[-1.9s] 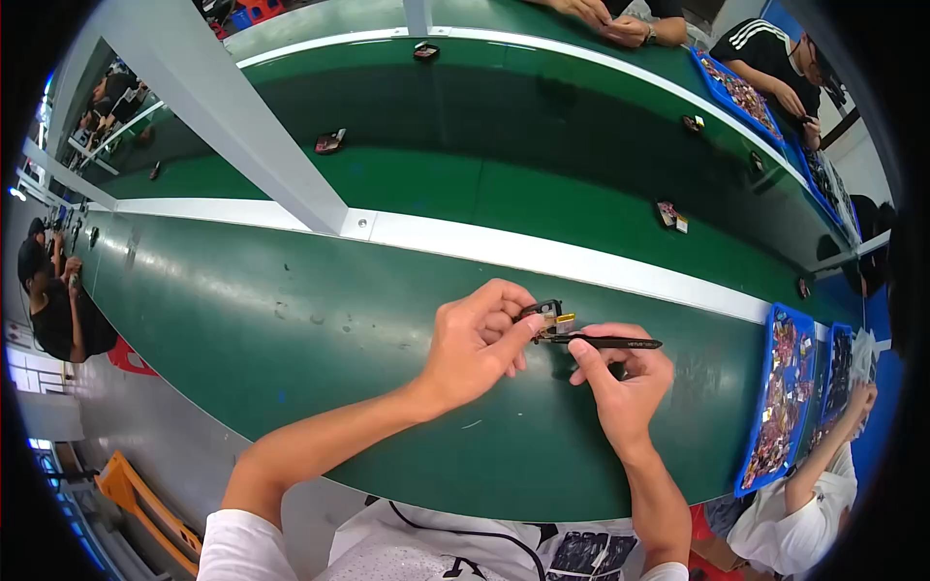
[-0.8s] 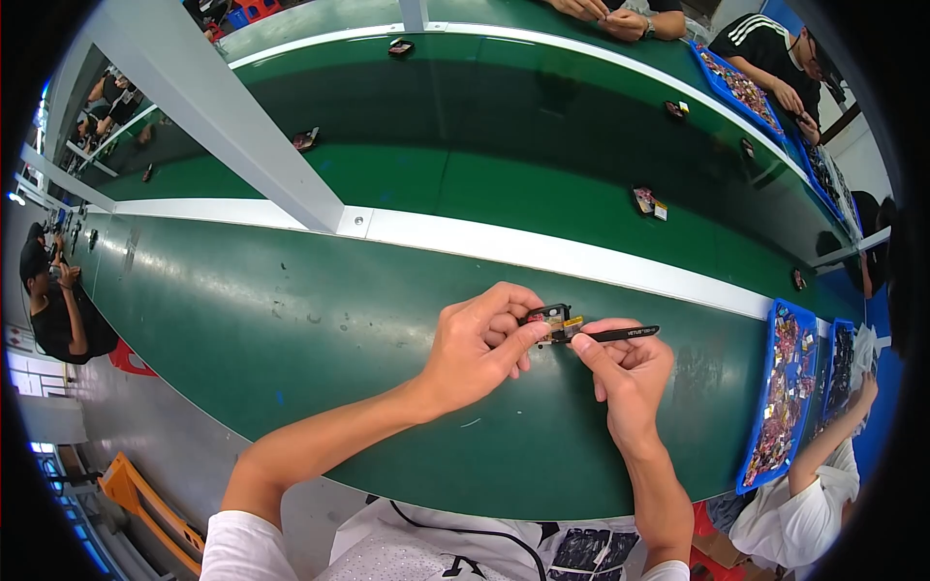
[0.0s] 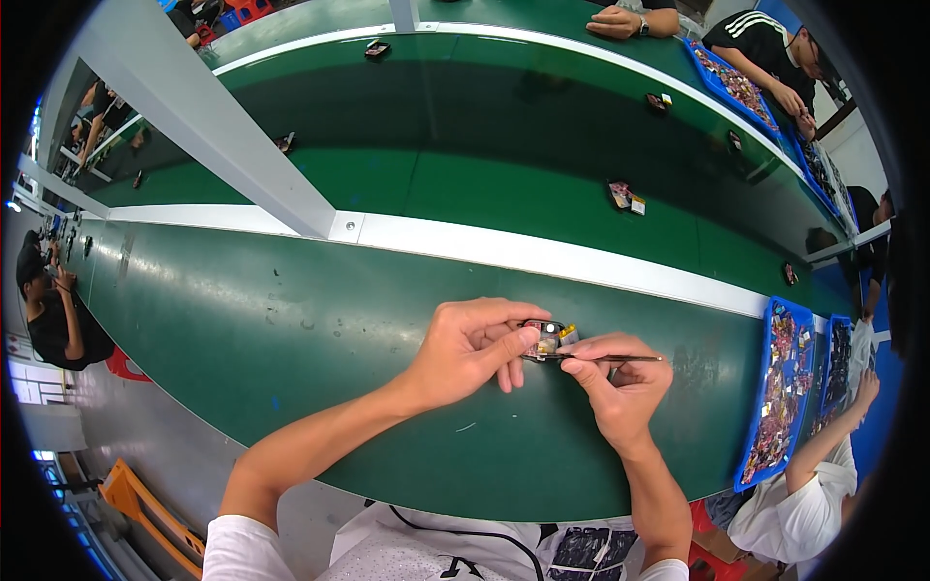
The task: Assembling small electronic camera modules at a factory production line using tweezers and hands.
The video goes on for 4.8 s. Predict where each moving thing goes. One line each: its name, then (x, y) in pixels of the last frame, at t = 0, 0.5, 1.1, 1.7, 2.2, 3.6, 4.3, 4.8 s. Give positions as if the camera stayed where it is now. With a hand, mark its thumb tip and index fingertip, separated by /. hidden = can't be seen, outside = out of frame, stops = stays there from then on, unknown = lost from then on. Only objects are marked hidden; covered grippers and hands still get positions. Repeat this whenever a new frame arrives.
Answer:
black tweezers: (603, 357) (618, 366) (618, 377) (617, 389) (593, 391) (607, 355) (641, 322) (630, 339)
small black camera module with battery: (546, 340) (593, 356) (599, 358) (604, 359) (572, 380) (392, 137) stops
small black camera module with battery: (625, 196) (625, 196) (625, 196) (625, 196) (625, 196) (555, 185) (575, 333) (581, 338)
left hand: (530, 333)/(545, 319) (547, 340)/(562, 325) unknown
right hand: (564, 359)/(575, 352) (579, 366)/(591, 360) (582, 372)/(596, 363) (579, 377)/(588, 374) (562, 378)/(566, 382) (584, 348)/(599, 342) (624, 326)/(634, 314) (610, 341)/(623, 332)

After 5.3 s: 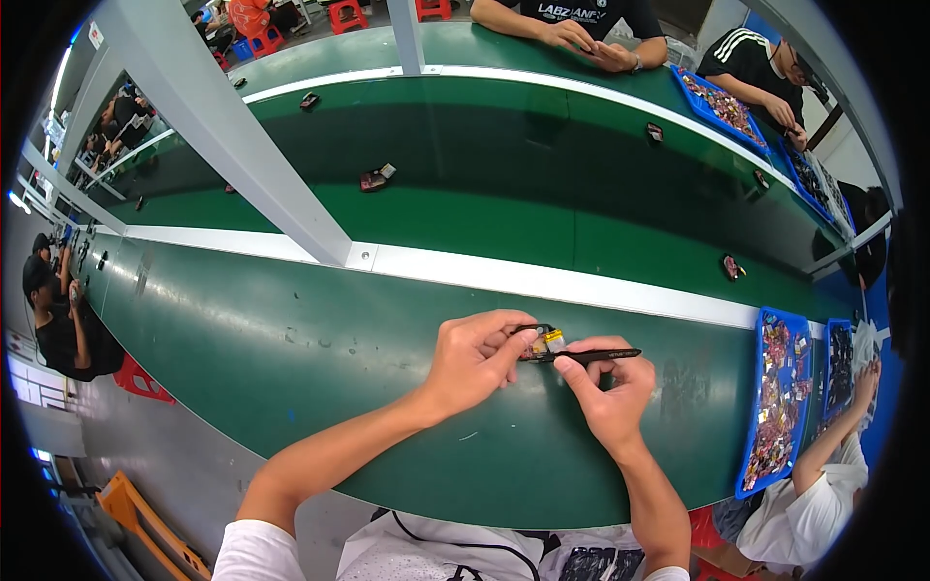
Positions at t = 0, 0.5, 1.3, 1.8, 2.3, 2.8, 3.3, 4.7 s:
black tweezers: (587, 356) (592, 349) (591, 366) (589, 372) (588, 372) (585, 367) (583, 369) (580, 387)
left hand: (530, 335)/(534, 326) (529, 339)/(537, 324) (529, 336)/(542, 329) (532, 340)/(544, 336) (530, 338)/(543, 334) (529, 337)/(542, 333) (526, 335)/(538, 334) (548, 347)/(551, 335)
right hand: (563, 359)/(572, 350) (568, 354)/(573, 347) (564, 364)/(573, 360) (558, 370)/(567, 366) (558, 369)/(566, 364) (557, 367)/(568, 359) (556, 370)/(568, 359) (560, 377)/(565, 379)

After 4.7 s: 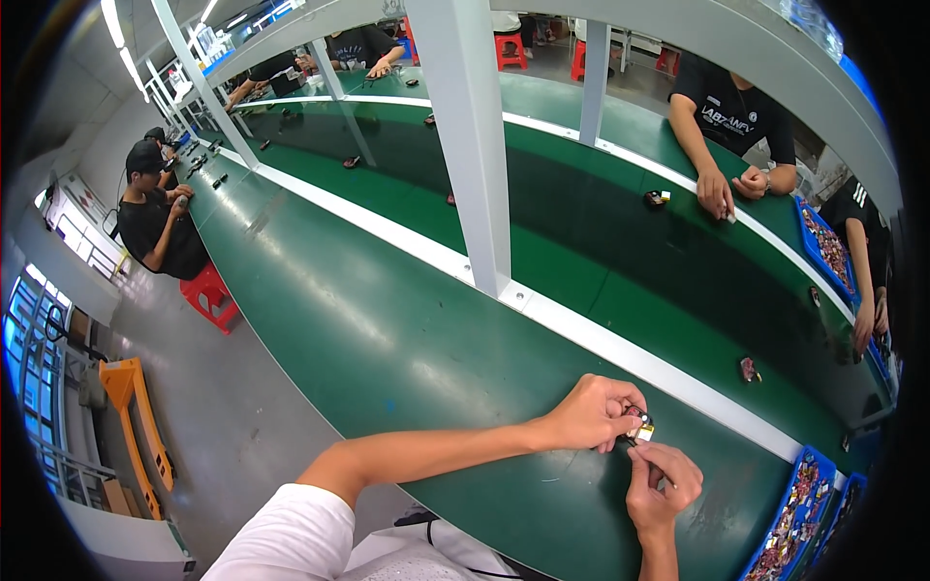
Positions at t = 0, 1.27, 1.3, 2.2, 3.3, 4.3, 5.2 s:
black tweezers: (650, 463) (655, 456) (656, 458) (649, 444) (688, 440) (691, 439) (693, 448)
small black camera module with battery: (636, 426) (672, 426) (672, 427) (599, 236) (578, 245) stops
small black camera module with battery: (748, 369) (748, 369) (748, 369) (748, 369) (678, 404) (673, 414) (673, 418)
left hand: (636, 422)/(641, 414) (635, 405)/(642, 405) (635, 406)/(642, 406) (610, 249)/(606, 238) (654, 383)/(649, 384) (655, 413)/(656, 405) (658, 415)/(664, 409)
right hand: (636, 451)/(642, 453) (640, 444)/(644, 444) (642, 444)/(645, 444) (638, 432)/(648, 433) (663, 434)/(671, 434) (671, 436)/(679, 432) (674, 440)/(683, 438)

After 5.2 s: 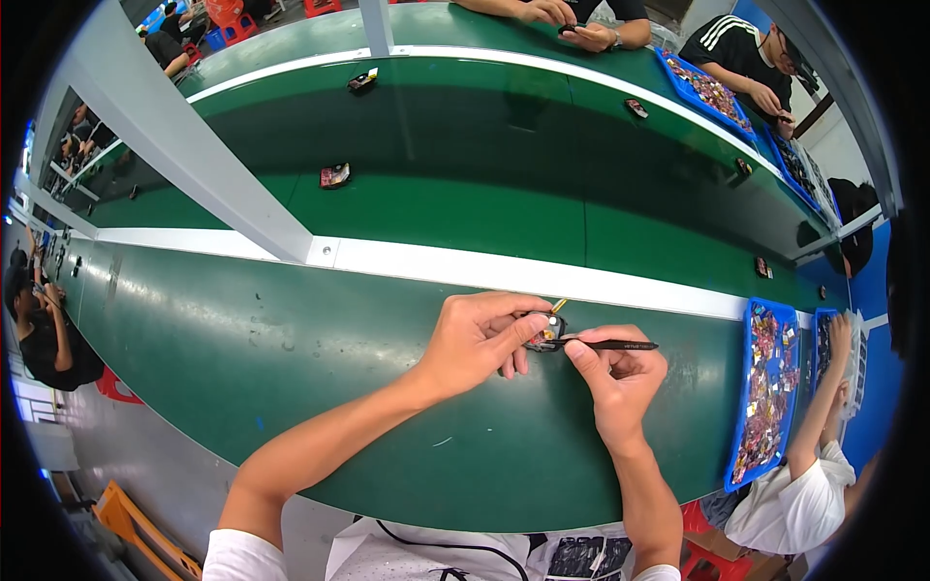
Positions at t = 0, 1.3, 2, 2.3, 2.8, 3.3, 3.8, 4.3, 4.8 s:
black tweezers: (602, 344) (603, 356) (598, 360) (597, 359) (595, 359) (591, 356) (590, 367) (582, 374) (590, 371)
right hand: (573, 342)/(583, 337) (570, 351)/(583, 344) (567, 352)/(580, 346) (567, 351)/(579, 345) (564, 351)/(576, 345) (560, 351)/(574, 343) (554, 360)/(568, 352) (549, 363)/(560, 360) (556, 359)/(569, 357)

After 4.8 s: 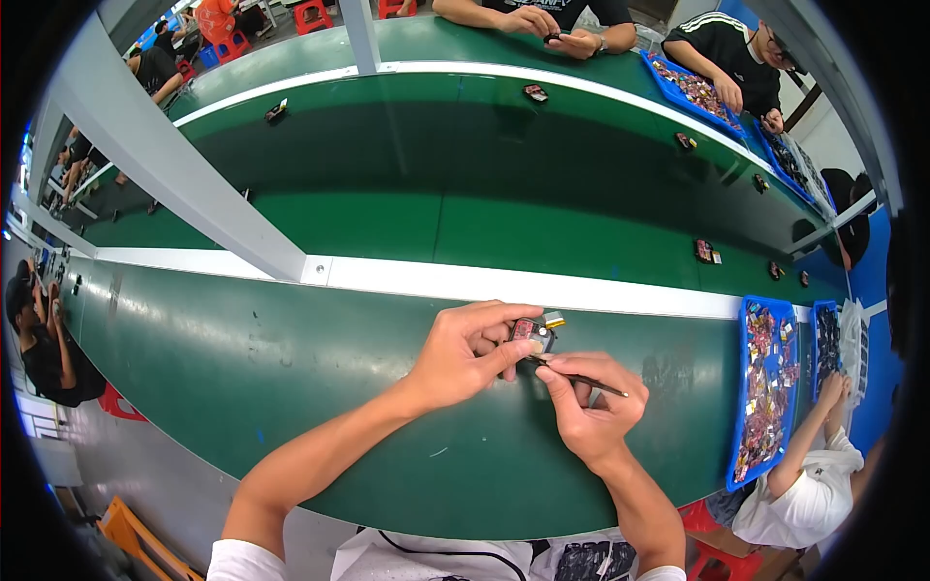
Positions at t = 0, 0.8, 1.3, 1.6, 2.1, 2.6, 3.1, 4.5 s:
black tweezers: (580, 378) (570, 385) (568, 381) (579, 370) (573, 361) (561, 371) stops
small black camera module with battery: (533, 334) (529, 338) (533, 343) (502, 273) (425, 206) stops
left hand: (526, 346)/(541, 312) (523, 339)/(534, 322) (521, 337)/(534, 321) (497, 271)/(502, 255) (470, 298)/(477, 268) (504, 366)/(508, 358) (502, 367)/(503, 360) unknown

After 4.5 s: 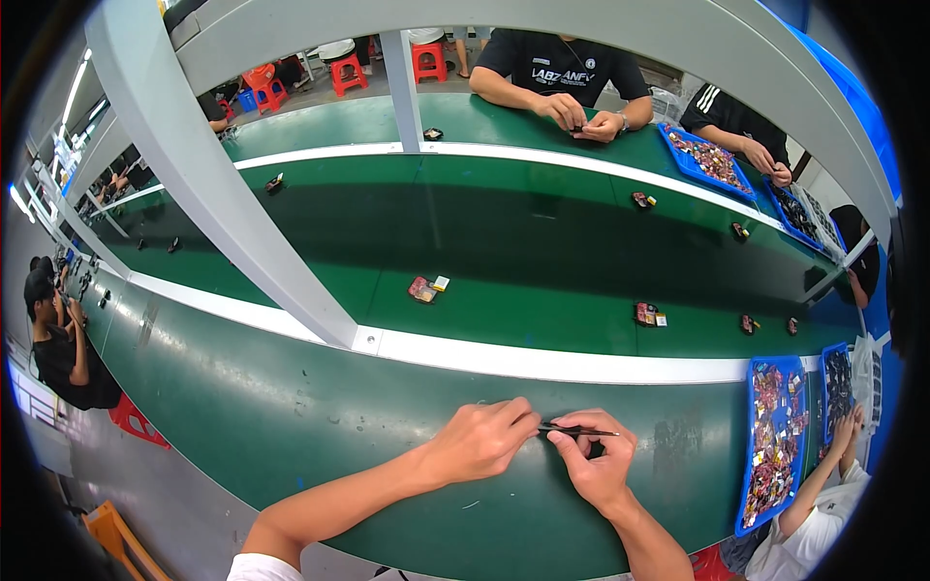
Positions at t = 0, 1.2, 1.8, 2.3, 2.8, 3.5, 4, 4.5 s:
small black camera module with battery: (650, 315) (650, 315) (650, 315) (650, 315) (650, 315) (650, 315) (650, 315) (600, 321)

